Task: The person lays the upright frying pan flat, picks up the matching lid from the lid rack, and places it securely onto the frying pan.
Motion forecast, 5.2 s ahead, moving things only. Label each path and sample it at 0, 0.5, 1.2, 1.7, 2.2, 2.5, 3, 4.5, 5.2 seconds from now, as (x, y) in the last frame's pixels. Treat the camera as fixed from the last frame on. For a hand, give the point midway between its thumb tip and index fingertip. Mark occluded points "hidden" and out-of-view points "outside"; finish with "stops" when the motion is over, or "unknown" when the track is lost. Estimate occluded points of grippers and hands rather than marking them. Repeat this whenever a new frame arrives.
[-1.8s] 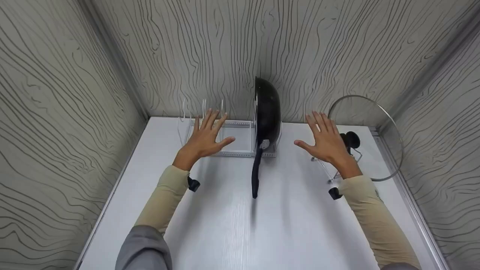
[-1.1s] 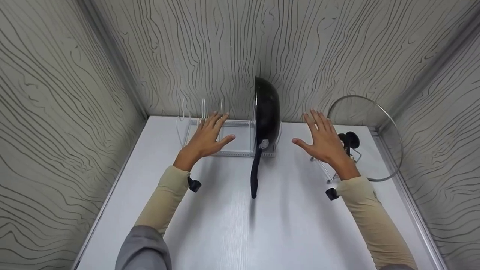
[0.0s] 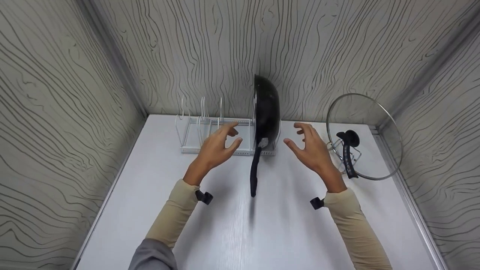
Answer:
left hand: (246, 138) (249, 143) (252, 149) (255, 154) (258, 155) (259, 155) (263, 156) (270, 162) (269, 164)
right hand: (295, 139) (291, 144) (282, 152) (274, 159) (267, 165) (262, 170) (257, 176) (251, 184) (253, 184)

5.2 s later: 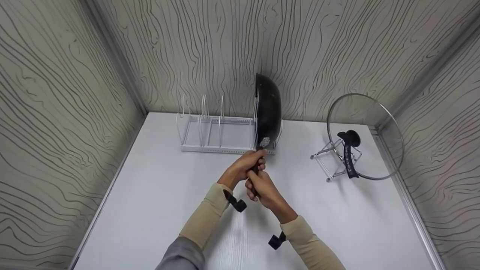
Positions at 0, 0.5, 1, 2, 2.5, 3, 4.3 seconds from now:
black frying pan: (268, 112) (268, 112) (268, 112) (268, 109) (268, 109) (267, 108) (268, 101)

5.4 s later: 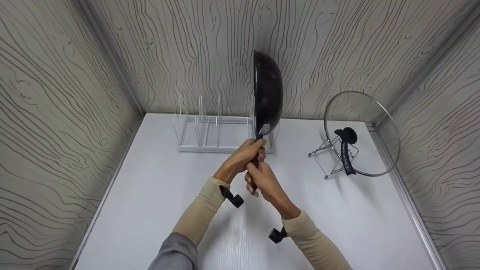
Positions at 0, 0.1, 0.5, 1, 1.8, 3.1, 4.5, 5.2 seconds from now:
black frying pan: (268, 94) (268, 93) (270, 92) (273, 89) (276, 83) (274, 80) (261, 87) (259, 90)
left hand: (270, 153) (270, 153) (272, 152) (274, 152) (279, 149) (280, 150) (272, 154) (269, 156)
right hand: (252, 175) (253, 175) (255, 175) (257, 175) (261, 177) (261, 177) (254, 184) (249, 185)

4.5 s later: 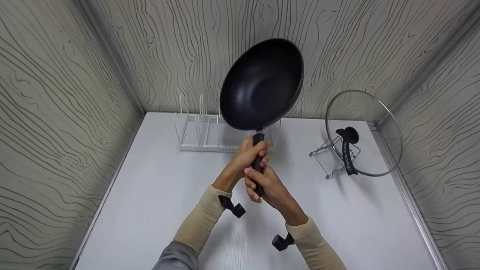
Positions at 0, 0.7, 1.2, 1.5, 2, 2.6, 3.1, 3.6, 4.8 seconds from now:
black frying pan: (262, 86) (260, 89) (260, 92) (259, 92) (259, 93) (259, 95) (260, 102) (264, 107) (269, 117)
left hand: (272, 154) (269, 155) (267, 158) (265, 159) (263, 159) (258, 159) (253, 165) (251, 169) (249, 172)
right hand: (255, 184) (250, 185) (248, 185) (245, 186) (244, 186) (256, 171) (295, 139) (314, 117) (314, 114)

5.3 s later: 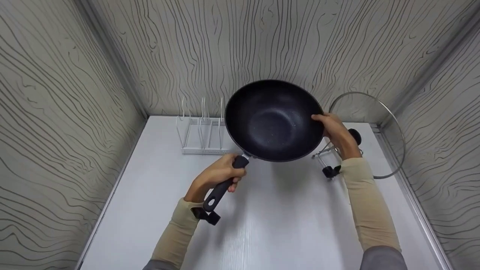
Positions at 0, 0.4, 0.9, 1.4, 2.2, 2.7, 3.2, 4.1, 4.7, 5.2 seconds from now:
black frying pan: (274, 122) (277, 122) (279, 124) (280, 124) (275, 126) (275, 127) (275, 132) (277, 142) (278, 151) (277, 159)
left hand: (251, 176) (252, 175) (250, 176) (245, 173) (228, 171) (224, 171) (223, 174) (218, 176) (214, 178) (214, 183)
right hand: (318, 122) (323, 124) (325, 130) (327, 133) (322, 136) (322, 134) (324, 134) (326, 149) (328, 160) (325, 172)

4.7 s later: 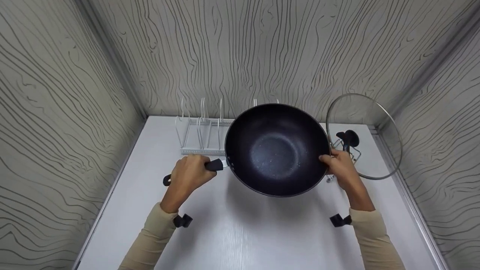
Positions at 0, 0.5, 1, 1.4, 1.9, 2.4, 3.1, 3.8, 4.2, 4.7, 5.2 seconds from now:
black frying pan: (277, 151) (275, 159) (273, 165) (272, 171) (271, 176) (269, 180) (267, 184) stops
left hand: (213, 178) (212, 183) (211, 186) (211, 190) (211, 195) (211, 198) (211, 201) stops
right hand: (326, 161) (323, 172) (320, 180) (318, 187) (315, 193) (312, 197) (309, 201) stops

